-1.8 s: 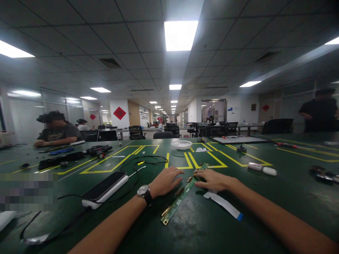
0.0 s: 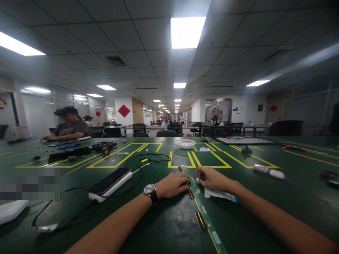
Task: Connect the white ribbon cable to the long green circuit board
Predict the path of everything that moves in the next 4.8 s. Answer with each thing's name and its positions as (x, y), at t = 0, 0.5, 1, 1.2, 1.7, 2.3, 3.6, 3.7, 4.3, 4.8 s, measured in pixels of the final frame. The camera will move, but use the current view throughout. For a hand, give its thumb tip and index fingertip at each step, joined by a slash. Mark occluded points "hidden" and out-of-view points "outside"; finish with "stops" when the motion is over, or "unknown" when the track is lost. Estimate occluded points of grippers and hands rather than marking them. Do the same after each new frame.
long green circuit board: (199, 201) (197, 201) (197, 201) (195, 201) (196, 199) (194, 177) (200, 204) stops
white ribbon cable with blue tip: (218, 194) (214, 192) (215, 190) (216, 191) (221, 193) (226, 195) (226, 195) (226, 195) (217, 194) (214, 194)
left hand: (190, 188)/(192, 184) (189, 189)/(193, 184) (188, 189)/(194, 185) (188, 189)/(195, 184) (187, 179)/(191, 175) (186, 177)/(189, 175) (186, 182)/(189, 179) (187, 183)/(190, 180) (187, 185)/(190, 183) (187, 186)/(190, 184)
right hand: (202, 183)/(197, 177) (199, 182)/(194, 178) (198, 181)/(196, 181) (199, 184)/(196, 182) (200, 180)/(191, 182) (204, 175)/(205, 174) (201, 182)/(192, 182) (205, 178)/(198, 176) (203, 183)/(198, 179) (199, 184)/(194, 180)

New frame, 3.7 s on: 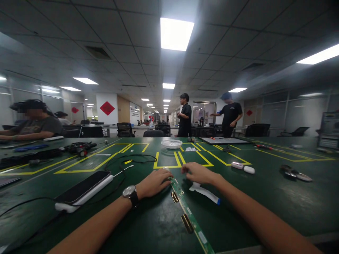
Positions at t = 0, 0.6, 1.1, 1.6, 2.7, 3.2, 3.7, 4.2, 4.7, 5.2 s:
long green circuit board: (183, 202) (183, 202) (182, 202) (178, 203) (174, 180) (178, 174) (176, 175) (172, 203) (179, 201) (179, 200)
white ribbon cable with blue tip: (204, 192) (198, 192) (195, 191) (191, 191) (200, 193) stops
left hand: (171, 183)/(175, 179) (171, 185)/(174, 183) (171, 185)/(174, 183) (170, 186)/(176, 184) (168, 176)/(171, 175) (168, 182)/(171, 179) (169, 181)/(171, 178) (169, 181)/(172, 178) (170, 186)/(176, 183) (171, 186)/(177, 183)
right hand: (189, 177)/(183, 176) (187, 182)/(183, 179) (183, 183)/(179, 179) (180, 183)/(178, 181) (186, 173)/(183, 173) (184, 175)/(187, 173) (183, 177)/(182, 171) (175, 185)/(174, 186) (191, 179)/(193, 174) (185, 184)/(182, 179)

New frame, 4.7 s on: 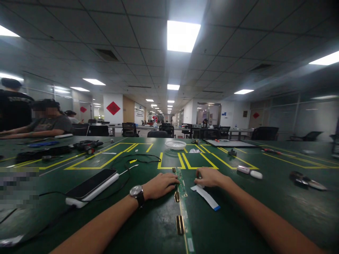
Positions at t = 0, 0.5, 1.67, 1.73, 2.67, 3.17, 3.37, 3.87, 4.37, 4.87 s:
long green circuit board: (183, 202) (183, 201) (181, 204) (181, 204) (172, 190) (182, 178) (181, 178) (181, 177) (183, 177) (185, 177)
left hand: (175, 187)/(181, 184) (176, 187)/(181, 185) (176, 188)/(182, 186) (176, 187)/(182, 185) (172, 176)/(176, 175) (172, 179)/(176, 174) (173, 183)/(178, 174) (174, 185)/(177, 176) (173, 185)/(177, 180) (173, 185)/(176, 180)
right hand: (196, 181)/(197, 176) (190, 186)/(186, 180) (187, 186)/(184, 183) (187, 186)/(185, 184) unknown

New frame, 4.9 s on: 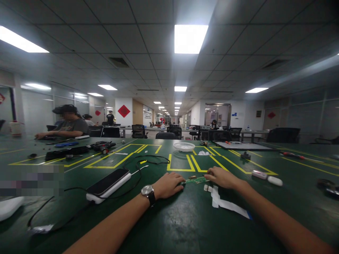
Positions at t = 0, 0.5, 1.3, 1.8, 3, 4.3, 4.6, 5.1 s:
long green circuit board: (195, 181) (192, 180) (202, 208) (203, 209) (197, 210) (195, 178) stops
white ribbon cable with blue tip: (227, 205) (227, 205) (227, 205) (221, 201) (217, 199) (222, 200) stops
left hand: (184, 188)/(187, 183) (184, 183)/(186, 179) (188, 190)/(191, 184) (188, 192)/(191, 188) (188, 190)/(193, 189) (180, 178)/(184, 175) (182, 181)/(187, 178) (184, 181)/(187, 178)
right hand: (205, 176)/(207, 176) (200, 181)/(197, 180) (208, 183)/(207, 179) (203, 191)/(198, 185) (199, 191)/(195, 188) (213, 175)/(213, 178) (209, 179)/(208, 173) (206, 177)/(206, 175)

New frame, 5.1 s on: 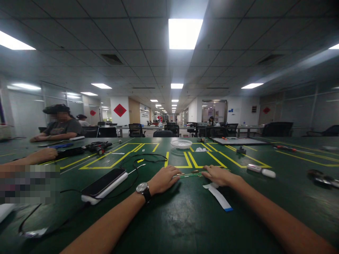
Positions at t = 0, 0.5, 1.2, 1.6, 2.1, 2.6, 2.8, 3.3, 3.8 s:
long green circuit board: (191, 175) (186, 194) (197, 203) (197, 204) (198, 204) (197, 205) (197, 205) (197, 199) (195, 176)
white ribbon cable with blue tip: (218, 195) (218, 195) (220, 198) (222, 196) (216, 194) (211, 191) (211, 191) (211, 188) (219, 191)
left hand: (181, 178)/(184, 175) (180, 177)/(182, 173) (188, 190)/(193, 185) (188, 191)/(192, 187) (188, 192)/(192, 186) (186, 189)/(193, 187) (186, 189)/(192, 187) (184, 184)/(190, 180) (182, 179)/(186, 178)
right hand: (202, 173)/(203, 171) (197, 177)/(192, 178) (208, 181)/(207, 177) (206, 184)/(198, 178) (199, 183)/(193, 179) (199, 183)/(191, 177) (200, 183)/(192, 178) (196, 176)/(192, 178) (210, 171)/(204, 172)

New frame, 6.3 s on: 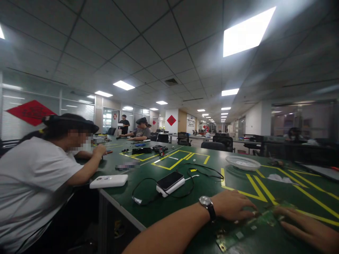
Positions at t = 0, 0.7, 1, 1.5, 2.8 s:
long green circuit board: (254, 226) outside outside outside outside
left hand: (256, 218)/(257, 212) (262, 230)/(271, 229) (261, 229)/(270, 227) (262, 231)/(270, 227) (259, 228)/(271, 229)
right hand: (282, 223)/(274, 213) outside/(334, 247) outside/(310, 242) (287, 235)/(281, 231) (286, 233)/(282, 230)

